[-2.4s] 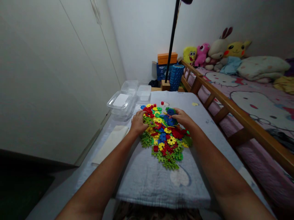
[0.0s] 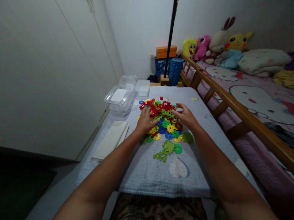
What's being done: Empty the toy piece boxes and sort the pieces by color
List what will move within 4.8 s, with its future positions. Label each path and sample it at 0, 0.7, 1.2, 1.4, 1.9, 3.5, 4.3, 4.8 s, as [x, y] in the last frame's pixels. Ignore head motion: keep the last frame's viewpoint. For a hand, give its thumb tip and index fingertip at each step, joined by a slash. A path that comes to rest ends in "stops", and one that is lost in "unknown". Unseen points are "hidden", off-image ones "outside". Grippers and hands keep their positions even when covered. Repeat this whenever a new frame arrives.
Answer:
pile of colorful plastic toy pieces: [164, 122] [159, 118] [159, 116] [160, 117] [162, 122] stops
left hand: [159, 120]/[152, 108] [159, 134]/[152, 113] [162, 125]/[153, 108] [159, 114]/[155, 108] [151, 107]/[148, 103] [162, 120]/[150, 103] [149, 119]/[145, 111] [152, 111]/[153, 108]
right hand: [172, 112]/[174, 105] [161, 134]/[162, 116] [160, 123]/[161, 112] [165, 115]/[166, 109] [170, 108]/[172, 106] [159, 107]/[155, 107] [182, 116]/[182, 114] [178, 117]/[176, 114]

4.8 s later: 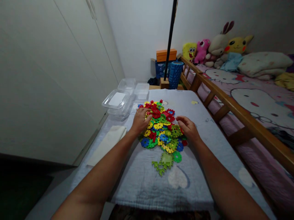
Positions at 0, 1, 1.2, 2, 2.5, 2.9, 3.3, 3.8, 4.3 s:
left hand: [151, 116]/[152, 112] [146, 109]/[142, 117] [144, 106]/[139, 116] [151, 111]/[151, 112] [153, 103]/[149, 103] [162, 112]/[159, 114] [152, 126]/[148, 116] [153, 125]/[149, 116] [154, 126]/[147, 116]
right hand: [178, 122]/[176, 119] [178, 124]/[177, 123] [178, 124]/[177, 124] [180, 123]/[179, 121] [179, 122]/[179, 119] [178, 122]/[178, 120] [177, 120]/[178, 116] [162, 117]/[161, 120] [155, 106]/[157, 98]

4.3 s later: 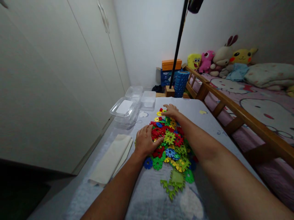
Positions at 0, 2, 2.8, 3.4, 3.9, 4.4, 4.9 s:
pile of colorful plastic toy pieces: [169, 142] [170, 146] [172, 148] [172, 146] [168, 149] [170, 146] [169, 139]
left hand: [162, 137]/[154, 125] [152, 172]/[148, 136] [159, 130]/[152, 120] [165, 136]/[163, 129] [162, 186]/[157, 142] [168, 182]/[161, 143] [164, 161]/[162, 138]

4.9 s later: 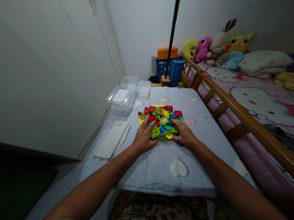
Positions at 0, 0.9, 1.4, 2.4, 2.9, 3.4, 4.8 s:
left hand: [157, 140]/[156, 122] [163, 121]/[161, 107] [159, 121]/[153, 106] [162, 128]/[152, 111] [156, 114]/[149, 101] [157, 113]/[153, 107] [148, 117]/[144, 110]
right hand: [170, 137]/[170, 121] [167, 111]/[167, 106] [174, 108]/[171, 105] [159, 118]/[156, 112] [178, 115]/[176, 114] [175, 118]/[174, 114] [153, 105]/[154, 102]

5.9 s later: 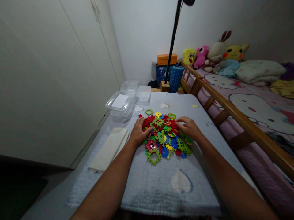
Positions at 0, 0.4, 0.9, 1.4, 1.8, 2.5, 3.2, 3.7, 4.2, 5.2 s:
pile of colorful plastic toy pieces: [164, 134] [162, 134] [161, 133] [159, 133] [159, 133] [161, 133] [164, 134] stops
left hand: [151, 128]/[148, 119] [151, 129]/[148, 120] [151, 128]/[148, 119] [150, 128]/[148, 119] [152, 132]/[148, 124] [147, 136]/[147, 130] [147, 124]/[146, 120] [157, 135]/[149, 122] [163, 136]/[159, 121] [155, 123]/[154, 120]
right hand: [176, 124]/[175, 125] [167, 125]/[164, 119] [164, 120]/[162, 117] [166, 125]/[160, 115] [163, 133]/[159, 127] [177, 125]/[175, 124] [184, 124]/[185, 122] [173, 124]/[176, 121] unknown

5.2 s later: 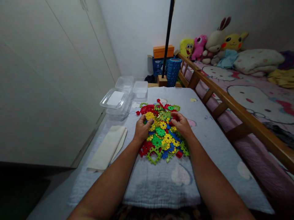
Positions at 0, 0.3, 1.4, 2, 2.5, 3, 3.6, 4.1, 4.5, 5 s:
pile of colorful plastic toy pieces: [162, 129] [162, 130] [160, 126] [160, 122] [160, 125] [161, 126] [161, 129] stops
left hand: [153, 119]/[151, 116] [146, 115]/[148, 122] [159, 145]/[155, 121] [158, 113]/[151, 109] [147, 112]/[140, 107] [154, 117]/[148, 107] [150, 106]/[153, 106] [155, 103]/[154, 102] [155, 108]/[157, 107] [149, 144]/[145, 123]
right hand: [171, 120]/[171, 114] [178, 120]/[177, 115] [164, 136]/[165, 117] [167, 114]/[167, 108] [175, 107]/[175, 104] [166, 115]/[167, 114] [168, 110]/[168, 113] [156, 105]/[156, 102] [160, 109]/[158, 106] [163, 100]/[163, 100]

